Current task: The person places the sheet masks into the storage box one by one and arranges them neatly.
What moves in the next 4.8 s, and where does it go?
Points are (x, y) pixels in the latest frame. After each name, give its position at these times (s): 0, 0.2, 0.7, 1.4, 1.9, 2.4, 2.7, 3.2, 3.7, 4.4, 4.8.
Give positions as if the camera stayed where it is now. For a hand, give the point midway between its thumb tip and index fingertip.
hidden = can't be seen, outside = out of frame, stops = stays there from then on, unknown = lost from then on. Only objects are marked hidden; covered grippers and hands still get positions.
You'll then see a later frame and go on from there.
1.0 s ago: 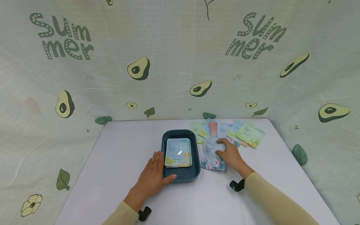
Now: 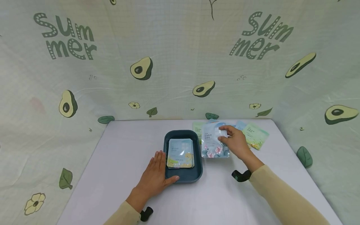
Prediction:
blue sheet mask with pink flowers: (215, 140) (208, 138) (186, 145) (178, 149) (178, 151) (179, 151) stops
right hand: (221, 134) (214, 131) (190, 138) (182, 143) (183, 144) (185, 144) (187, 143) (195, 138) (224, 135) (247, 139) (237, 144)

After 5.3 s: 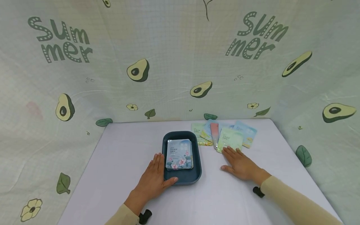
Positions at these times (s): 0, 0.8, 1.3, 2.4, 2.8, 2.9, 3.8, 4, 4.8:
green sheet mask with yellow flowers: (230, 141) (226, 144) (226, 145) (224, 148) (223, 149) (223, 149) (219, 146) (218, 144) (198, 140)
right hand: (225, 160) (231, 139) (231, 141) (231, 143) (230, 142) (230, 141) (225, 139) (225, 137) (205, 133)

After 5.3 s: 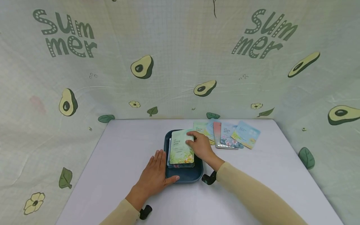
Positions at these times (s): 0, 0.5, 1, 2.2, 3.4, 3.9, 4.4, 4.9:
light blue sheet mask with yellow flowers: (246, 134) (246, 134) (246, 134) (246, 134) (233, 141) (229, 148) stops
right hand: (187, 138) (185, 141) (186, 143) (218, 136) (227, 160) (231, 148) (232, 145) (232, 144)

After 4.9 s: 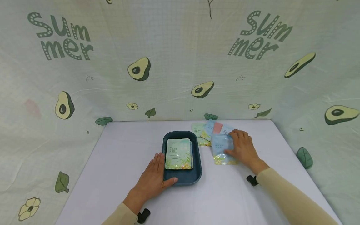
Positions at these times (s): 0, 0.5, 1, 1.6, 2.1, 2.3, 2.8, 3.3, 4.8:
light blue sheet mask with yellow flowers: (224, 149) (223, 151) (221, 152) (220, 150) (216, 142) (209, 140) (184, 147) (179, 150) (178, 153)
right hand: (230, 145) (232, 146) (226, 144) (227, 141) (223, 134) (216, 132) (189, 137) (183, 141) (191, 141)

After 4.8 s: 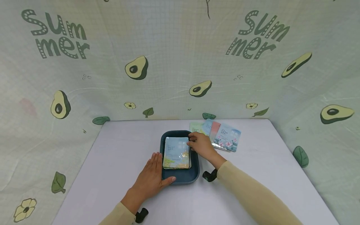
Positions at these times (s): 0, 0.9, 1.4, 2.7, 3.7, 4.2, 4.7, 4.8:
blue sheet mask with pink flowers: (227, 137) (228, 136) (222, 146) (220, 145) (219, 146) (216, 143) (214, 138) (212, 137)
pink and silver sheet mask: (214, 133) (215, 132) (209, 145) (212, 153) stops
right hand: (189, 140) (221, 145) (221, 158) (228, 140) (224, 139) (224, 136) (222, 131) (221, 130)

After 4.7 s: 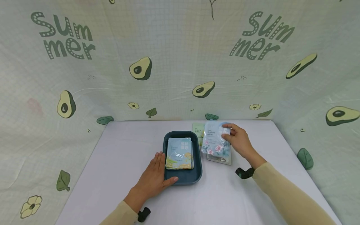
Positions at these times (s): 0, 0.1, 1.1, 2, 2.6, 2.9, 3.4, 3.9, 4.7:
blue sheet mask with pink flowers: (217, 139) (215, 138) (180, 150) stops
pink and silver sheet mask: (218, 158) (218, 158) (218, 158) (218, 158) (218, 158) (219, 146) (223, 147) stops
right hand: (225, 132) (224, 131) (184, 142) (184, 143) (203, 146) (217, 151) (226, 144) (221, 143) (219, 145)

